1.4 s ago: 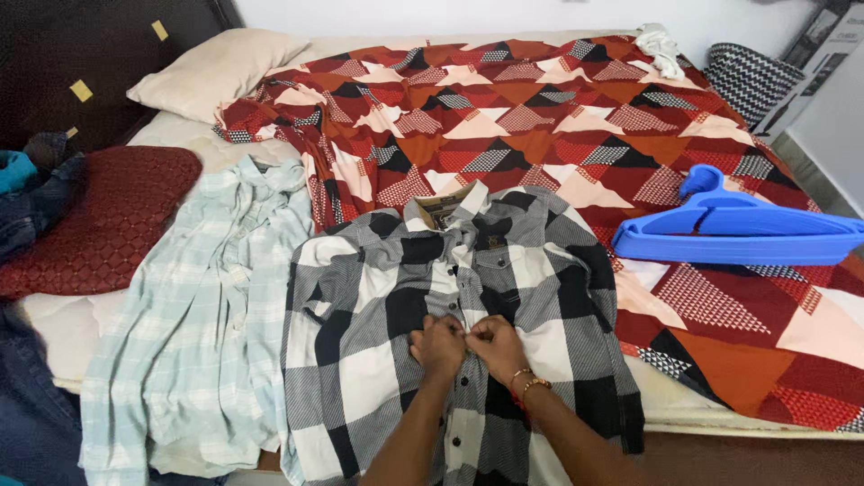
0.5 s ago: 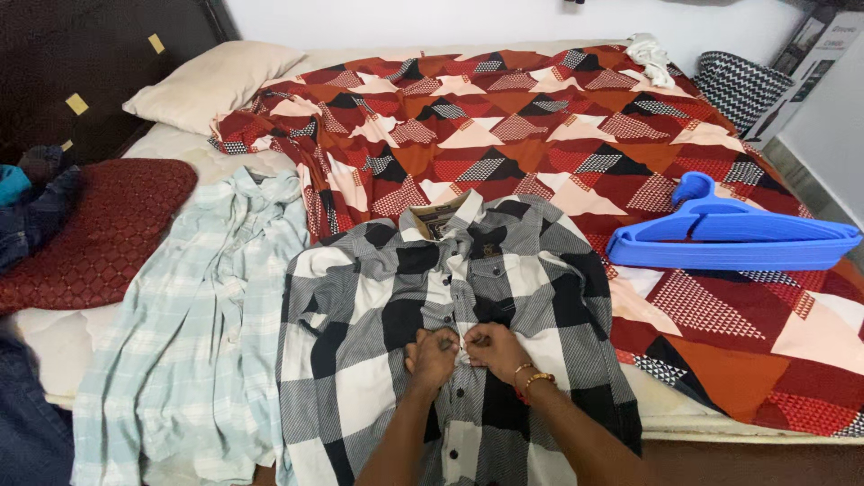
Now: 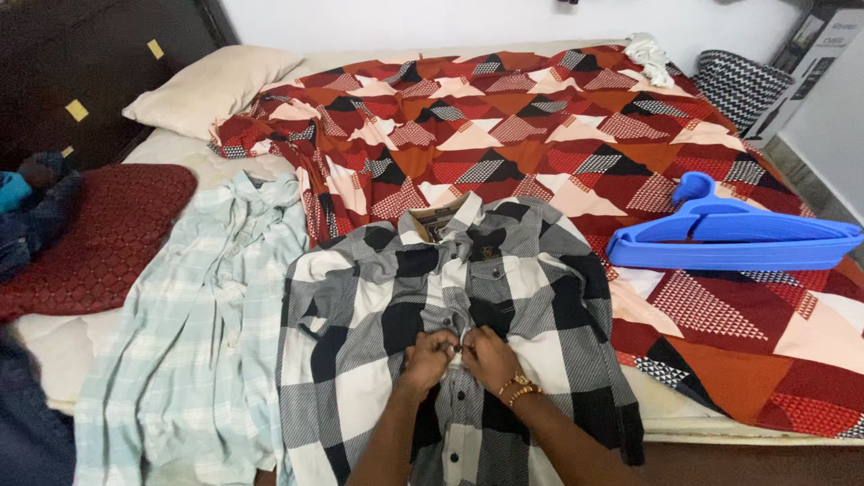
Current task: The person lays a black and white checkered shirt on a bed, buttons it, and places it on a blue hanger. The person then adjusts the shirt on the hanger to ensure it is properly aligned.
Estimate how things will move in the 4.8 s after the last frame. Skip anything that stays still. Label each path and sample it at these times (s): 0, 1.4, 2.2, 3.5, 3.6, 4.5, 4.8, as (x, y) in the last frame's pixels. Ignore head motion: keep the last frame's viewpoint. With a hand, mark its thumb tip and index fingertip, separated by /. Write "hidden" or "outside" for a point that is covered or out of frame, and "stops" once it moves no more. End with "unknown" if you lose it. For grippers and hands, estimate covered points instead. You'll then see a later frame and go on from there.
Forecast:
left hand: (453, 350)/(458, 348) (447, 319)/(441, 319) (440, 353)/(434, 330) (474, 368)/(467, 364) (471, 366)/(468, 364) (468, 365)/(467, 368) (463, 364)/(464, 365)
right hand: (466, 353)/(471, 345) (477, 328)/(482, 306) (461, 354)/(464, 335) (488, 362)/(480, 362) stops

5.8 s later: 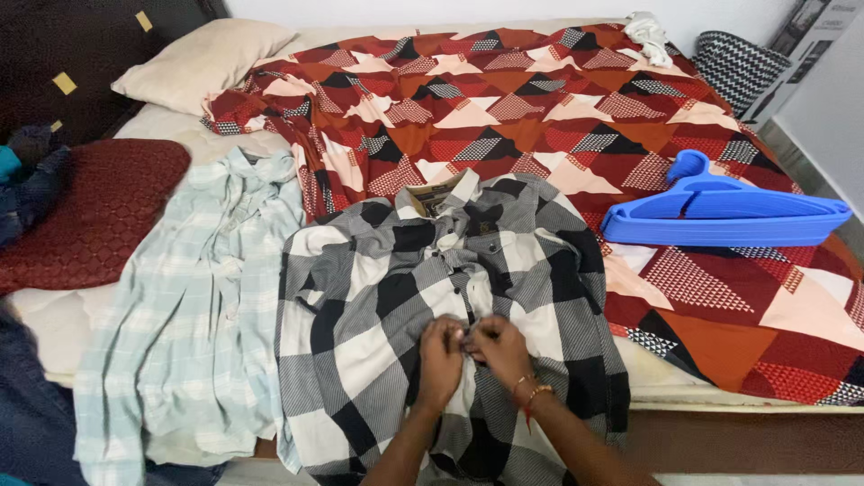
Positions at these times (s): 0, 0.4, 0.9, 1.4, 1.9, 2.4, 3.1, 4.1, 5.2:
black and white checkered shirt: (454, 327) (447, 304) (447, 305) (451, 327) (449, 331) (453, 324) (451, 326) stops
left hand: (458, 328)/(458, 328) (419, 254)/(419, 252) (429, 283)/(425, 257) (425, 369)/(407, 340) (392, 348)/(380, 329) (450, 311)/(449, 312) (473, 324)/(465, 323) (472, 329)/(463, 326) (470, 332)/(466, 329)
right hand: (474, 334)/(474, 330) (494, 236)/(496, 238) (480, 264)/(482, 258) (451, 345)/(464, 307) (489, 341)/(496, 324) (465, 326)/(472, 319) (472, 326)/(477, 329) stops

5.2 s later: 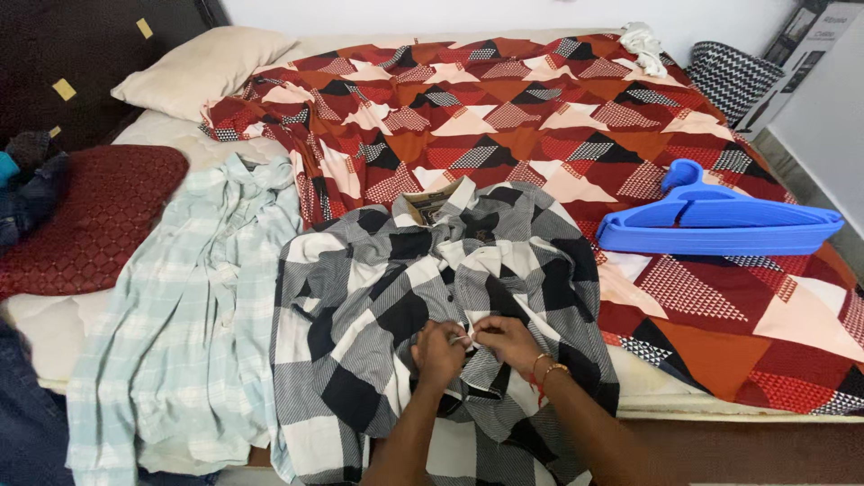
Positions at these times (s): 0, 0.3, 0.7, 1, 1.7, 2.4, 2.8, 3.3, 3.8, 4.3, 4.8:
black and white checkered shirt: (445, 332) (449, 332) (449, 334) (452, 333) (451, 334) (457, 342) (456, 350) (456, 328) (452, 334) (453, 306) (456, 312)
left hand: (470, 342)/(466, 338) (467, 344)/(466, 336) (467, 343)/(465, 338) (469, 344)/(466, 338) (466, 343)/(465, 338) (423, 353)/(424, 345) (368, 351)/(368, 346) (228, 391)/(222, 393) (343, 333)/(341, 312) (417, 312)/(431, 289) (329, 282)/(329, 257)
right hand: (477, 338)/(474, 336) (477, 341)/(474, 339) (474, 343)/(476, 339) (472, 342)/(478, 339) (479, 344)/(481, 345) (509, 347)/(508, 350) (581, 319)/(582, 316) (690, 362)/(700, 365) (555, 320)/(555, 296) (502, 307)/(488, 286) (562, 269)/(571, 243)

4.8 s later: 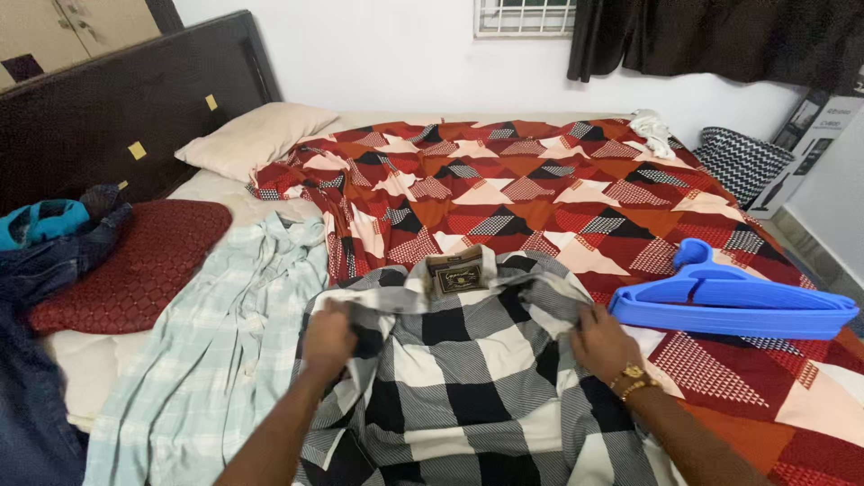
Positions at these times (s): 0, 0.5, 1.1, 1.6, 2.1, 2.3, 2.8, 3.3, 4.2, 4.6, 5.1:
blue plastic hanger: (721, 282) (721, 282) (721, 282) (721, 282) (739, 287) (733, 284) (727, 285) (740, 274) (521, 297) (488, 297) (505, 295)
left hand: (346, 334)/(348, 309) (347, 344)/(340, 330) (493, 327)/(489, 303) (597, 301)/(596, 266) (675, 321)/(684, 280) (669, 312)/(679, 287) (661, 309)/(667, 289) (652, 315)/(670, 273) (443, 357)/(447, 303) (406, 350)/(412, 295) (373, 324)/(349, 288)
right hand: (571, 334)/(580, 309) (603, 356)/(615, 334) (665, 344)/(664, 328) (753, 318)/(754, 301) (756, 325)/(745, 298) (755, 332)/(741, 306) (753, 324)/(735, 307) (748, 329)/(731, 303) (557, 340)/(561, 290) (515, 338)/(509, 277) (530, 326)/(523, 276)

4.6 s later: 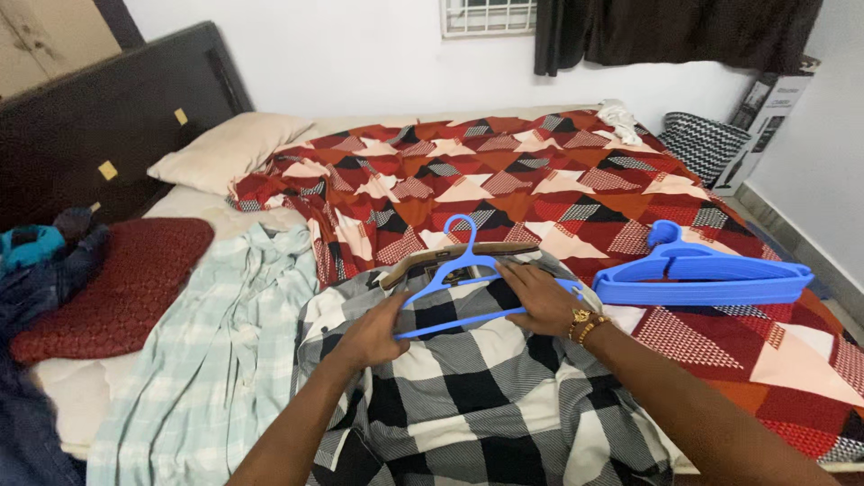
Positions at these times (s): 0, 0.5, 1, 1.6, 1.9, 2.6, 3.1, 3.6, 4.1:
black and white checkered shirt: (466, 378) (460, 366) (448, 348) (457, 341) (458, 337) (450, 340) (451, 338) (447, 332) (453, 329)
blue plastic hanger: (479, 288) (490, 281) (446, 271) (443, 272) (435, 268) (430, 257) (437, 260) (448, 250) (453, 247)
left hand: (405, 343)/(407, 289) (370, 323)/(344, 289) (384, 282)/(379, 280) (368, 291)/(364, 282) (360, 301)/(355, 290) (441, 283)/(436, 276) (446, 291)/(449, 282) (460, 276)/(460, 272) (462, 293)/(459, 258)
right hand: (509, 322)/(499, 265) (522, 312)/(511, 264) (478, 297)/(471, 256) (469, 299)/(465, 289) (455, 293)/(450, 287) (515, 245)/(512, 238) (533, 255)/(539, 240) (529, 250)/(531, 242) (514, 240)/(520, 233)

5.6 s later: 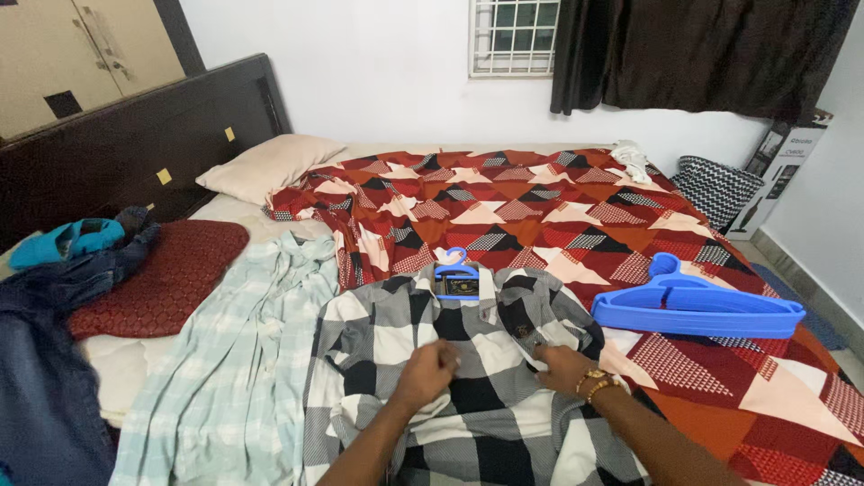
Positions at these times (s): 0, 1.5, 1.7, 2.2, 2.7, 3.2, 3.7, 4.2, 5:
black and white checkered shirt: (462, 375) (461, 391) (458, 381) (456, 371) (454, 357) (459, 348) (452, 347) (459, 345) (457, 341)
left hand: (456, 362)/(453, 356) (478, 406)/(445, 375) (466, 401)/(458, 399) (482, 372)/(479, 372) (462, 332)/(449, 312) (450, 311)/(440, 305) (451, 296)/(446, 290) (459, 288)/(459, 286) (457, 331)/(455, 334)
right hand: (538, 379)/(537, 359) (498, 384)/(502, 357) (514, 395)/(498, 363) (537, 360)/(532, 342) (478, 324)/(475, 311) (497, 315)/(501, 313) (492, 312)/(496, 309) (485, 309)/(487, 309) (457, 306)/(476, 305)

